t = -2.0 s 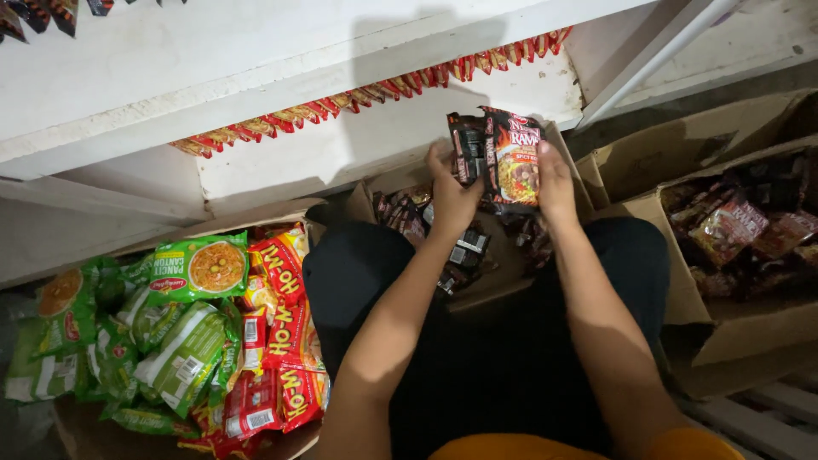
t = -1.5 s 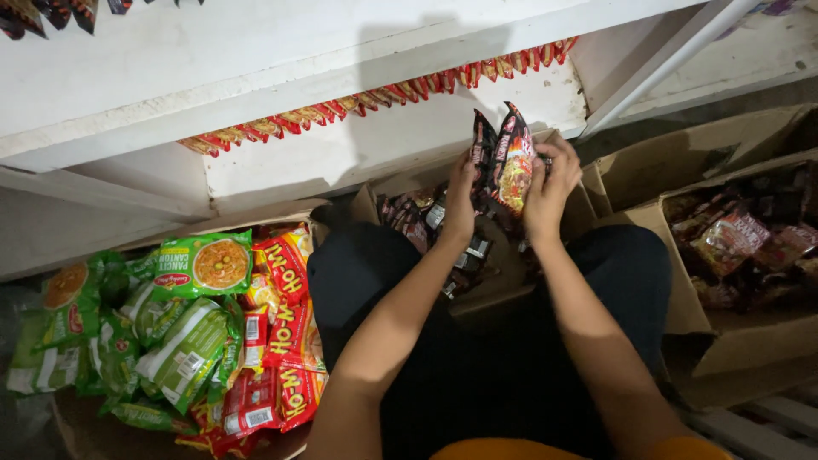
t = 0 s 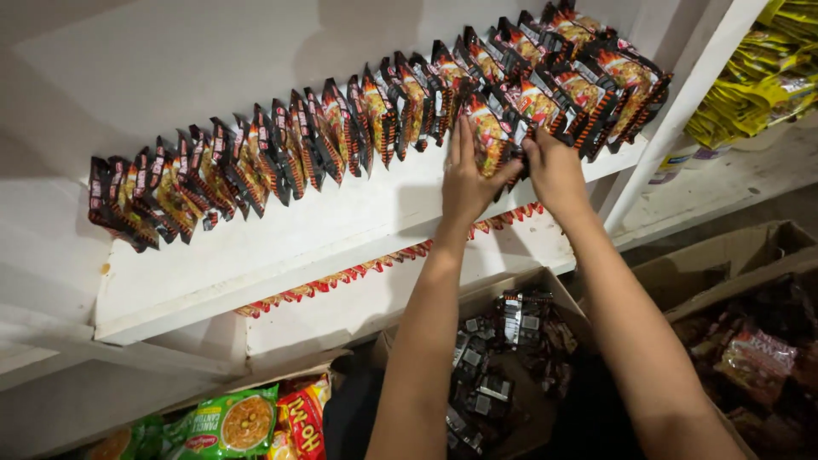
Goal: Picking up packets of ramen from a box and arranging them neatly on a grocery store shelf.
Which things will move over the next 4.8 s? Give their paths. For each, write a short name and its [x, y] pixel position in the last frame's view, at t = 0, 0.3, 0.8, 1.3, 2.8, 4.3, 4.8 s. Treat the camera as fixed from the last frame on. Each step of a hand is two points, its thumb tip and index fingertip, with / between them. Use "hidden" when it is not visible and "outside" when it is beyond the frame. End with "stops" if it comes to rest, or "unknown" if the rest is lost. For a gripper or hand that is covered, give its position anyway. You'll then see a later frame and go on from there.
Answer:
black Nissin ramen packet: hidden hidden hidden hidden [487, 370] [491, 347] [479, 325]
left hand: [512, 159]/[460, 115] [493, 148]/[460, 113] [514, 167]/[466, 119] [508, 157]/[468, 122] [458, 299]/[452, 284] [488, 321]/[478, 303] [490, 329]/[454, 288]
right hand: [527, 138]/[533, 146] [522, 141]/[529, 147] [520, 137]/[532, 138] [527, 174]/[544, 152] [489, 373]/[494, 366] [510, 324]/[512, 319] [541, 309]/[538, 312]

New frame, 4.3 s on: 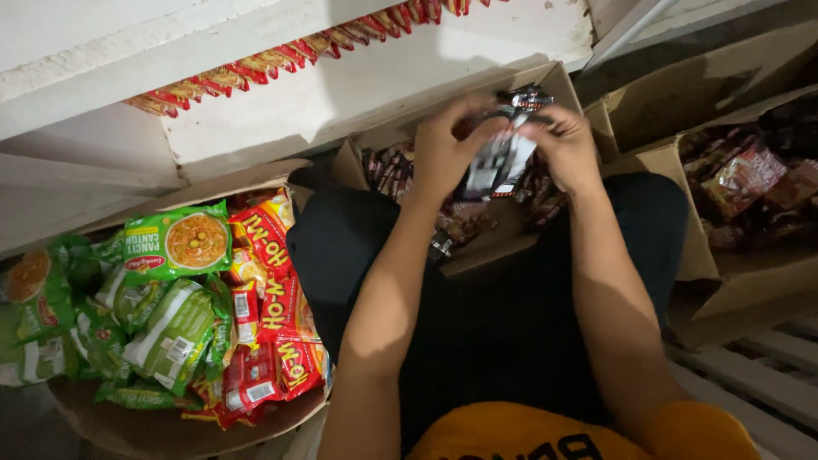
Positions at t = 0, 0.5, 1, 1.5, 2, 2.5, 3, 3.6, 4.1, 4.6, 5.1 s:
black Nissin ramen packet: [496, 158] [483, 131] [472, 93] [476, 71] [508, 101] [458, 93] [454, 91] [476, 86] outside outside outside
black Nissin ramen packet: hidden hidden [539, 172] [526, 106] [531, 126] [486, 97] [480, 99] [506, 79] outside outside outside
left hand: [505, 125]/[493, 101] [497, 136]/[456, 79] [471, 122]/[488, 98] [530, 159]/[493, 77] [516, 151]/[503, 111] [480, 108]/[486, 103] [472, 104]/[476, 100] [468, 110]/[471, 84] [544, 62]/outside outside outside
right hand: [519, 131]/[522, 125] [539, 115]/[534, 118] [530, 174]/[537, 180] [531, 121]/[519, 119] [554, 97]/[553, 102] [523, 125]/[510, 113] [516, 115]/[551, 66] [492, 131]/[528, 74] [563, 76]/outside outside outside

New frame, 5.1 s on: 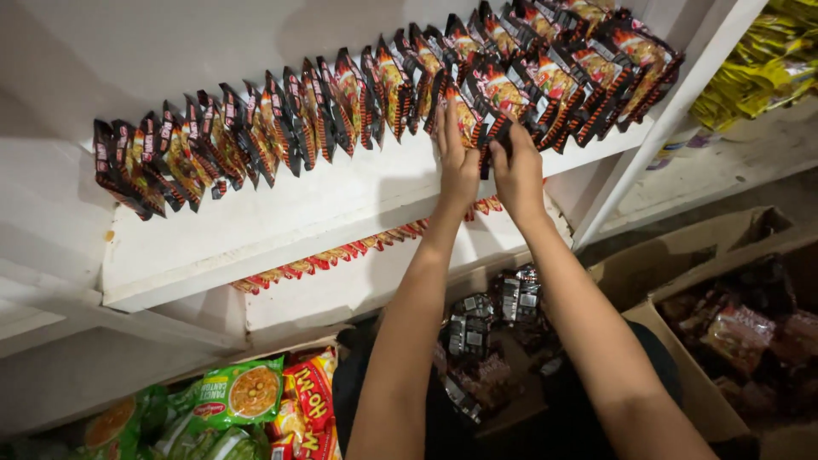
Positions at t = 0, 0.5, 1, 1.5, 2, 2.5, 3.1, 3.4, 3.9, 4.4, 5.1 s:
black Nissin ramen packet: [461, 120] [459, 113] hidden hidden hidden hidden hidden hidden hidden [450, 161] [450, 161]
black Nissin ramen packet: [483, 120] [481, 118] hidden hidden hidden hidden hidden hidden hidden [473, 159] [473, 159]
black Nissin ramen packet: hidden hidden [470, 380] [470, 380] [464, 364] [503, 270] [478, 263] [479, 266] [480, 251] [481, 271] [473, 288]
left hand: [474, 147]/[451, 98] [465, 137]/[444, 106] [466, 269]/[453, 243] [480, 273]/[477, 251] [464, 269]/[462, 246] [461, 270]/[436, 252] [459, 268]/[453, 269] [490, 288]/[476, 279] [477, 276]/[461, 262] [469, 280]/[444, 264] [465, 288]/[474, 278]
right hand: [496, 142]/[504, 113] [497, 143]/[506, 130] [510, 291]/[507, 287] [462, 369]/[463, 366] [461, 374]/[469, 374] [523, 290]/[521, 284] [487, 321]/[484, 304] [485, 326]/[482, 314] [523, 337]/[524, 340] [540, 335]/[543, 338] [556, 271]/[556, 269]

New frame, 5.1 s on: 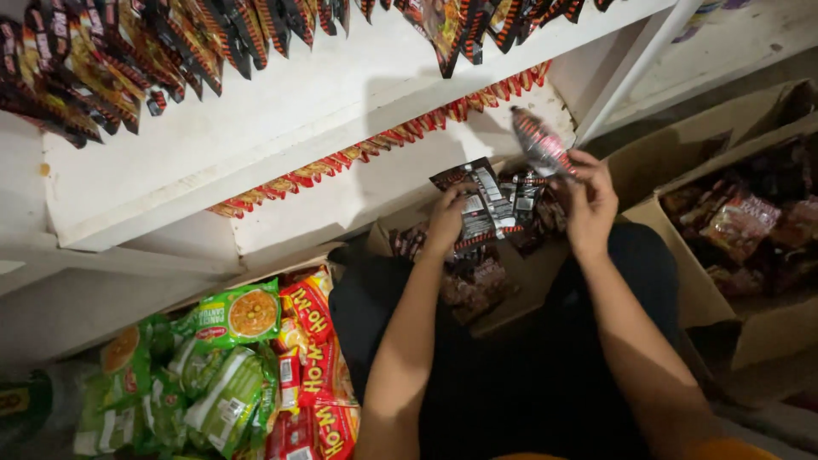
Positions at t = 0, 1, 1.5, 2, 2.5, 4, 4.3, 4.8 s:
black Nissin ramen packet: [474, 202] [451, 175] [451, 174] [466, 178] [468, 185] outside outside outside
black Nissin ramen packet: [542, 144] [520, 199] [504, 179] [495, 179] [493, 179] outside outside outside
left hand: [465, 198]/[475, 186] [460, 183]/[460, 183] [475, 198]/[408, 163] [478, 184]/[458, 164] [453, 188]/[448, 160] [376, 8]/outside [380, 7]/outside [378, 19]/outside
right hand: [570, 176]/[569, 174] [551, 181]/[545, 179] [533, 183]/[531, 170] [518, 212]/[505, 173] [511, 207]/[511, 169] [428, 27]/outside [423, 29]/outside [511, 95]/[514, 76]

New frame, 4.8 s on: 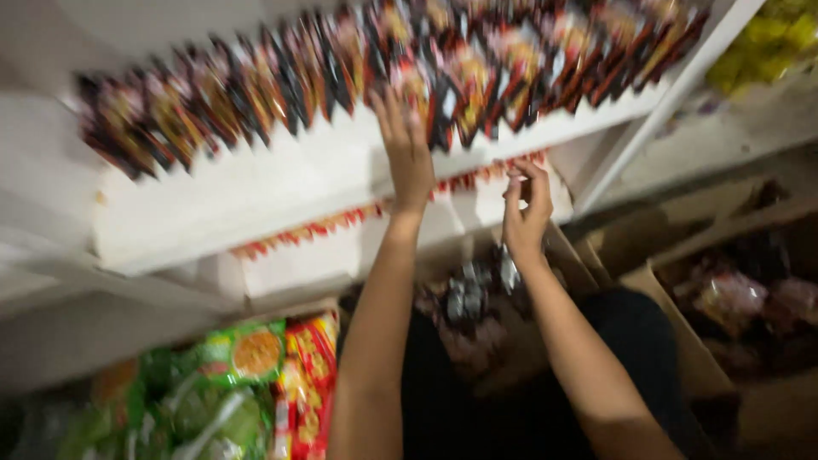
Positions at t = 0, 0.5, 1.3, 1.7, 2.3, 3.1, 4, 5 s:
black Nissin ramen packet: [465, 300] [465, 300] [464, 291] [498, 229] [521, 245] [534, 237] [484, 239] [478, 234]
left hand: [410, 114]/[388, 86] [456, 253]/[447, 234] [456, 261]/[451, 245] [444, 251]/[440, 246] [454, 252]/[445, 255] [468, 264]/[462, 263] [460, 266]/[447, 250] [458, 272]/[462, 240]
right hand: [514, 178]/[517, 163] [485, 323]/[482, 314] [471, 299]/[475, 301] [503, 252]/[507, 234] [524, 243]/[514, 248] [554, 242]/[559, 253] [482, 281]/[481, 271] [530, 268]/[555, 248]

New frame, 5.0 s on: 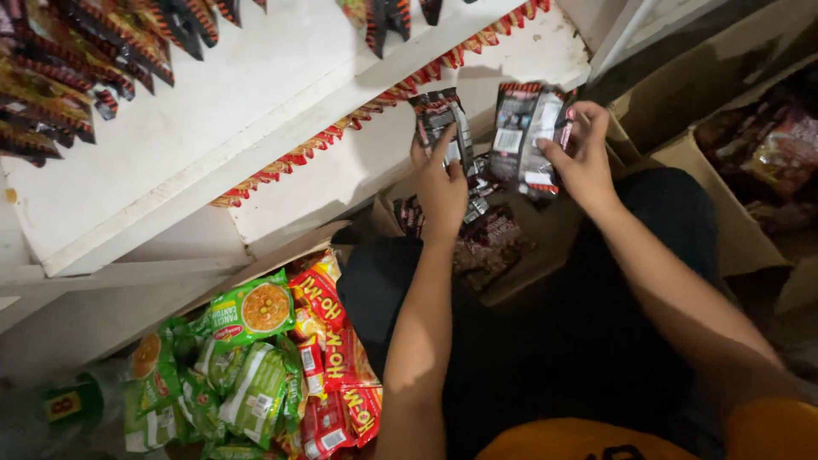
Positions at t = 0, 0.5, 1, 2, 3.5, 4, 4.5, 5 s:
black Nissin ramen packet: [442, 130] [467, 129] [488, 125] [336, 112] outside outside [290, 8] hidden
black Nissin ramen packet: [532, 138] [492, 138] [517, 122] [367, 96] outside outside [321, 4] hidden
left hand: [452, 163]/[450, 123] [478, 166]/[463, 119] [527, 178]/[482, 119] [367, 166]/[332, 131] outside [311, 23]/outside [379, 121]/[350, 94] [459, 156]/[448, 127]
right hand: [542, 142]/[573, 110] [496, 161]/[500, 123] [544, 131]/[521, 127] [410, 209]/[404, 97] [326, 1]/[343, 2] [327, 13]/[351, 2] [414, 90]/[415, 93] [471, 221]/[473, 215]

